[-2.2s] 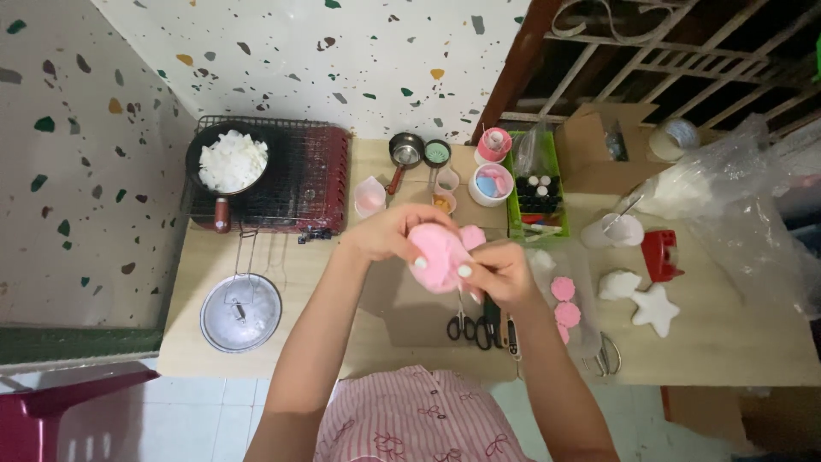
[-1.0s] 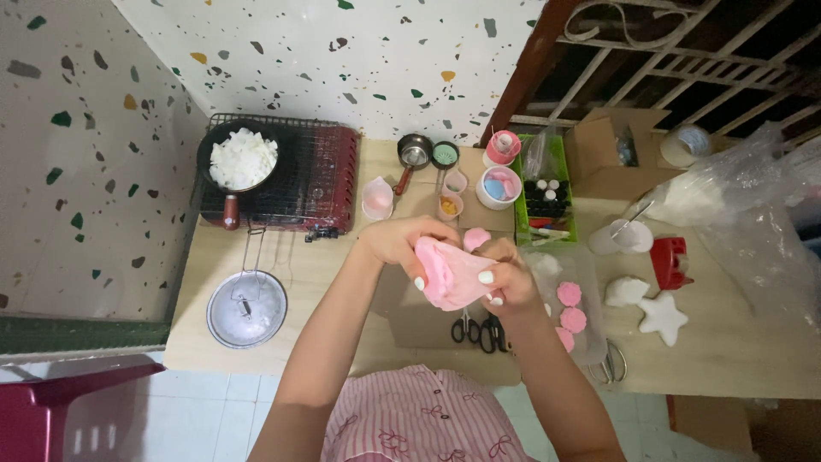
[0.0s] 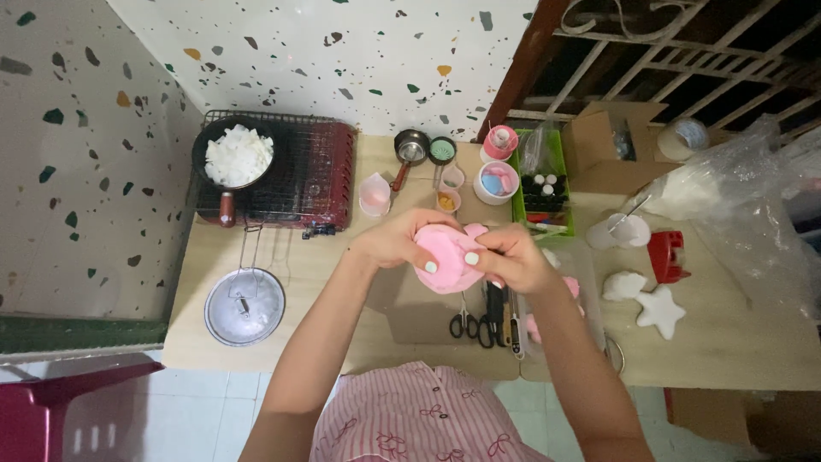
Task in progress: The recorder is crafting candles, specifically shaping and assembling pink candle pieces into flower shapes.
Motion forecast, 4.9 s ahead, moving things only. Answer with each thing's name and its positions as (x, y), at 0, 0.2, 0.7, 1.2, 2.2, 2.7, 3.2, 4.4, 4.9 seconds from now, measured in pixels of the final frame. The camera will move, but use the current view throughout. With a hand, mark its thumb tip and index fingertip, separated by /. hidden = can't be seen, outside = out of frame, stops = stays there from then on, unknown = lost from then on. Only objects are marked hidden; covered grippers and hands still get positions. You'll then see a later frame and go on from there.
pink silicone flower mold: (448, 258) (453, 267) (449, 266) (447, 273) (326, 305) (288, 286) (330, 251) (450, 265) (437, 256)
translucent pink pouring cup: (373, 195) (373, 195) (373, 195) (373, 195) (373, 195) (368, 195) (380, 255) (361, 254) (361, 254)
left hand: (433, 270)/(462, 237) (425, 281)/(462, 245) (424, 276)/(463, 238) (445, 278)/(456, 253) (325, 304)/(328, 296) (267, 282)/(282, 276) (318, 249)/(327, 240) (420, 270)/(447, 241) (409, 238)/(435, 232)
right hand: (468, 259)/(476, 272) (482, 263)/(486, 281) (485, 266)/(486, 282) (461, 284)/(483, 284) (379, 229)/(382, 225) (366, 216)/(384, 193) (390, 286)/(395, 247) (490, 266)/(475, 267) (472, 254)/(465, 265)

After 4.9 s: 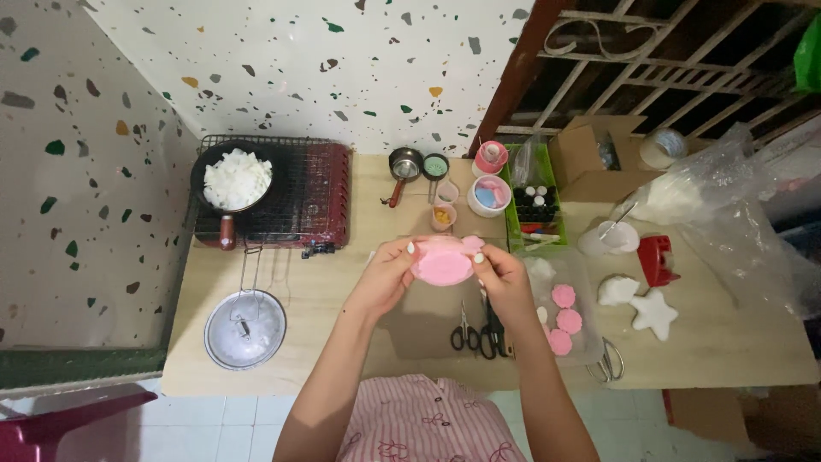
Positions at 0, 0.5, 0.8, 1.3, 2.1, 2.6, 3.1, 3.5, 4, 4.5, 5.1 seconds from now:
pink silicone flower mold: (443, 261) (434, 256) (440, 255) (448, 271) (440, 281) (438, 290) (439, 291) (455, 260) (427, 244) (390, 252) (390, 258)
bright pink flower candle: hidden hidden (443, 270) (441, 284) (452, 295) (453, 304) (462, 299) (473, 270) (445, 253) (403, 248) (405, 256)
left hand: (417, 245)/(439, 239) (413, 246)/(423, 247) (423, 253)/(424, 255) (456, 293)/(443, 260) (433, 289)/(434, 285) (429, 284)/(432, 283) (430, 281)/(433, 281) (440, 273)/(445, 254) (425, 258)/(426, 239) (377, 245)/(375, 229) (375, 251)/(373, 235)
right hand: (475, 258)/(469, 269) (463, 256)/(450, 248) (431, 282)/(442, 250) (440, 295)/(466, 247) (447, 315)/(452, 272) (450, 327)/(451, 281) (459, 319)/(464, 276) (463, 291)/(472, 247) (430, 272)/(444, 235) (397, 259)/(401, 237) (401, 266)/(405, 248)

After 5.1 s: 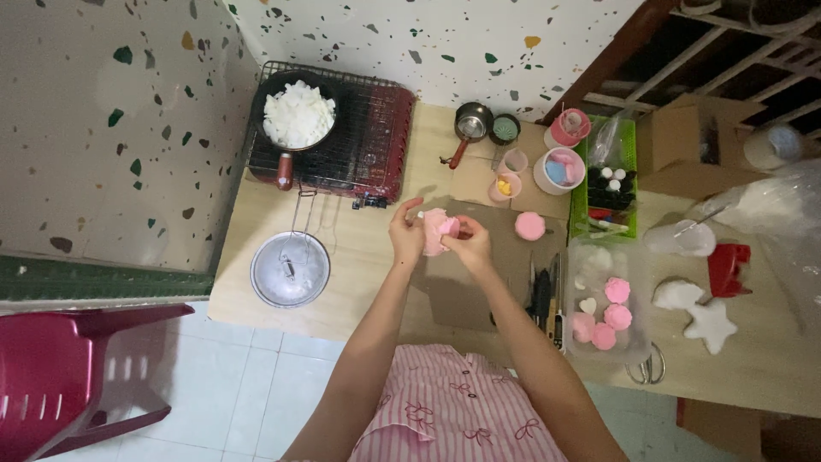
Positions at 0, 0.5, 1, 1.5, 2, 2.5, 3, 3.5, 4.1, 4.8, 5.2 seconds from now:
bright pink flower candle: (449, 228) (449, 233) (453, 233) (451, 234) (451, 240) (452, 244) (452, 244) (453, 246) (450, 249) (515, 259) (532, 263)
left hand: (419, 218)/(420, 201) (421, 217)/(417, 205) (446, 239)/(435, 215) (426, 225)/(429, 225) (416, 224)/(419, 225) (411, 228)/(418, 233) (415, 236)/(429, 224) (418, 231)/(430, 220) (410, 233)/(413, 229) (424, 243)/(421, 228) (415, 240)/(417, 228)
right hand: (443, 239)/(451, 220) (449, 233)/(452, 222) (455, 226)/(450, 224) (450, 235)/(448, 228) (453, 240)/(448, 229) (454, 241)/(449, 231) (456, 249)/(450, 232) (454, 253)/(451, 235) (455, 260)/(455, 232) (500, 282)/(528, 233) (514, 287)/(549, 233)

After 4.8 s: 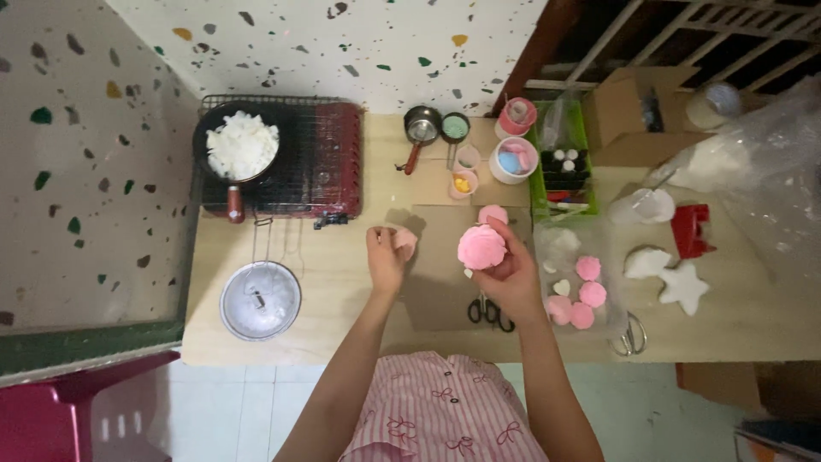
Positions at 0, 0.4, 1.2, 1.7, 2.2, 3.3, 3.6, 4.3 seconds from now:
bright pink flower candle: (481, 248) (493, 249) (499, 235) (481, 246) (463, 240) (466, 246) (465, 250) (465, 256)
small black-handled scissors: (481, 308) (481, 308) (481, 308) (481, 308) (485, 303) (506, 288) (506, 294) (499, 291)
left hand: (399, 247)/(393, 233) (390, 245)/(389, 234) (468, 242)/(465, 229) (466, 236)/(492, 240) (452, 230)/(473, 217) (484, 281)/(480, 221) (482, 283)/(481, 225) (484, 284)/(483, 236)
right hand: (471, 273)/(490, 221) (480, 276)/(504, 217) (494, 256)/(503, 212) (490, 283)/(491, 275) (477, 306)/(478, 312) (503, 308)/(509, 303) (503, 314)/(502, 310) (502, 313)/(516, 309)

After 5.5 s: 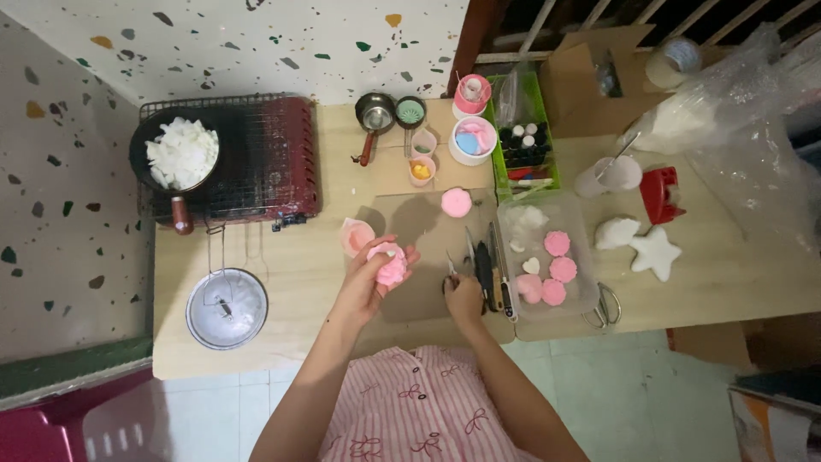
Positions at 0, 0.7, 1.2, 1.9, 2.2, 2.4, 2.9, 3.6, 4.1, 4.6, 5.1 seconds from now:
bright pink flower candle: (389, 264) (472, 288) (504, 272) (552, 223) (551, 228) (554, 223) (542, 230) (564, 188) (563, 200) (490, 163) (474, 125)
left hand: (389, 256)/(392, 239) (482, 279)/(486, 275) (477, 275)/(481, 275) (368, 381)/(368, 378) (364, 359)/(364, 352) (350, 345)/(349, 340) (423, 308)/(417, 298) (514, 194)/(536, 190) (517, 189)/(548, 174) (421, 247)/(429, 237) (410, 220)/(426, 218)
right hand: (447, 279)/(453, 278) (465, 301)/(477, 267) (498, 281)/(514, 263) (548, 242)/(574, 214) (548, 241)/(561, 215) (550, 236)/(564, 214) (543, 245)/(549, 219) (562, 215)/(605, 161) (562, 237)/(631, 166) (484, 172)/(506, 139) (458, 170)/(464, 147)

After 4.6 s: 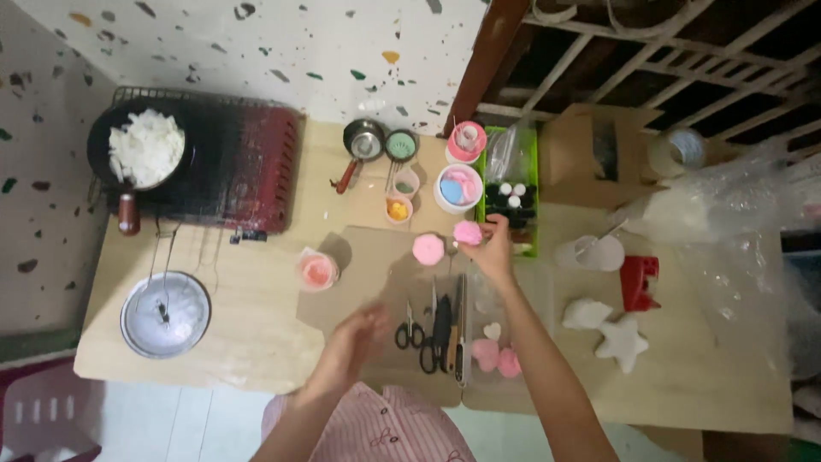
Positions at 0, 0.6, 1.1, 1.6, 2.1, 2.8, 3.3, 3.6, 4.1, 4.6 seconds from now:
pink silicone flower mold: (317, 269) (317, 269) (317, 269) (317, 269) (317, 269) (317, 269) (310, 269) (311, 270) (321, 271) (292, 288)
bright pink flower candle: (467, 232) (460, 188) stops
translucent pink pouring cup: (317, 269) (317, 269) (317, 269) (317, 269) (317, 269) (317, 269) (317, 269) (320, 266) (310, 268) (281, 266)
pink flower candle: (526, 338) (526, 338) (526, 338) (523, 334) (526, 331) (513, 310) stops
left hand: (369, 319)/(383, 305) (366, 284)/(386, 281) (408, 343)/(423, 309) (295, 322)/(299, 327) (225, 385)/(219, 370) (346, 321)/(365, 320) (267, 304)/(260, 281) (313, 278)/(305, 252) (312, 280)/(297, 255) (283, 279)/(301, 274)
right hand: (456, 243)/(486, 215) (422, 247)/(434, 224) (476, 327)/(466, 319) (514, 366)/(528, 337) (529, 345)/(535, 321) (362, 328)/(364, 314) (319, 266)/(321, 266) (315, 269)/(319, 275) (341, 276)/(336, 266) (325, 288)/(322, 282)

